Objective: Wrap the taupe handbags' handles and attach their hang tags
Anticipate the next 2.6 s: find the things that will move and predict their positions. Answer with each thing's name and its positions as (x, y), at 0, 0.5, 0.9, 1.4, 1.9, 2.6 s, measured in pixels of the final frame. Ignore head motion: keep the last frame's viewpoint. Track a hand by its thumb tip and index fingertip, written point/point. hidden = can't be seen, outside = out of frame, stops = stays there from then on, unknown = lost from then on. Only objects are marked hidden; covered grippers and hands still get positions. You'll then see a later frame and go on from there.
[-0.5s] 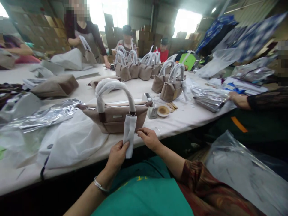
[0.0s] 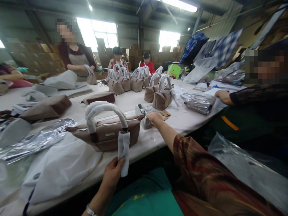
white protective wrapping sheet: (124, 152) (123, 150) (125, 148) (127, 145) (128, 143) (127, 145)
left hand: (125, 158)/(126, 159) (125, 157)/(125, 157) (125, 157)/(126, 157) (124, 158)/(126, 160) (124, 160)/(125, 166) (123, 160)/(124, 165)

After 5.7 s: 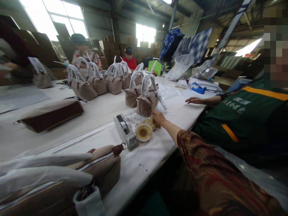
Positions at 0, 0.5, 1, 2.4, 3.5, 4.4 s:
taupe handbag with wrapped handles: (58, 183) (58, 183) (58, 183) (53, 206) (40, 210) outside
brown cardboard hang tag: (153, 120) (156, 112) (162, 132) outside hidden outside
right hand: (153, 114)/(151, 114) (160, 104)/(157, 103) (157, 114)/(157, 112) outside outside outside

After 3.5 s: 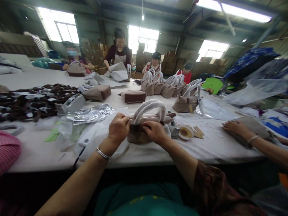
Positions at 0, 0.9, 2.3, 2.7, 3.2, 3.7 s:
brown cardboard hang tag: hidden (141, 146) (142, 138) (144, 139) stops
left hand: (130, 121)/(130, 124) (141, 137)/(141, 140) (141, 130)/(143, 129) (141, 128)/(142, 130) stops

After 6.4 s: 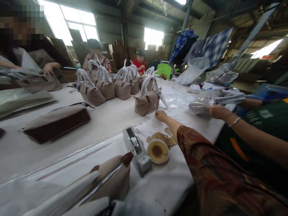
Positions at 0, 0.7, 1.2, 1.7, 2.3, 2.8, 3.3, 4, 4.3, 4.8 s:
taupe handbag with wrapped handles: (92, 191) (92, 191) (92, 191) (92, 191) (92, 191) outside outside outside outside outside
right hand: (156, 116)/(155, 116) (157, 119)/(156, 118) (157, 115)/(156, 113) outside unknown

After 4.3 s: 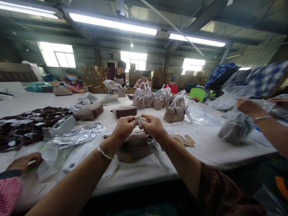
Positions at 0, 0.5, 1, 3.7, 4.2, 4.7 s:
taupe handbag with wrapped handles: (135, 147) (135, 147) (136, 146) (185, 123) stops
taupe handbag with wrapped handles: (125, 111) (125, 111) (125, 111) hidden (129, 117) (125, 113)
right hand: (139, 122)/(139, 115) (142, 121)/(139, 115) (139, 116)/(139, 120) unknown

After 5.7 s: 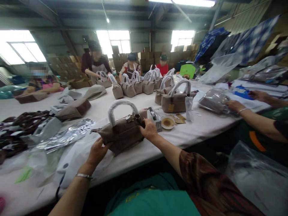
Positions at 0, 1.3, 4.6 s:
taupe handbag with wrapped handles: (124, 133) (125, 127) hidden
left hand: (110, 142)/(108, 141) (138, 130)/(137, 131) unknown
right hand: (140, 126)/(142, 124) (139, 140)/(138, 141) (178, 155)/(180, 160)

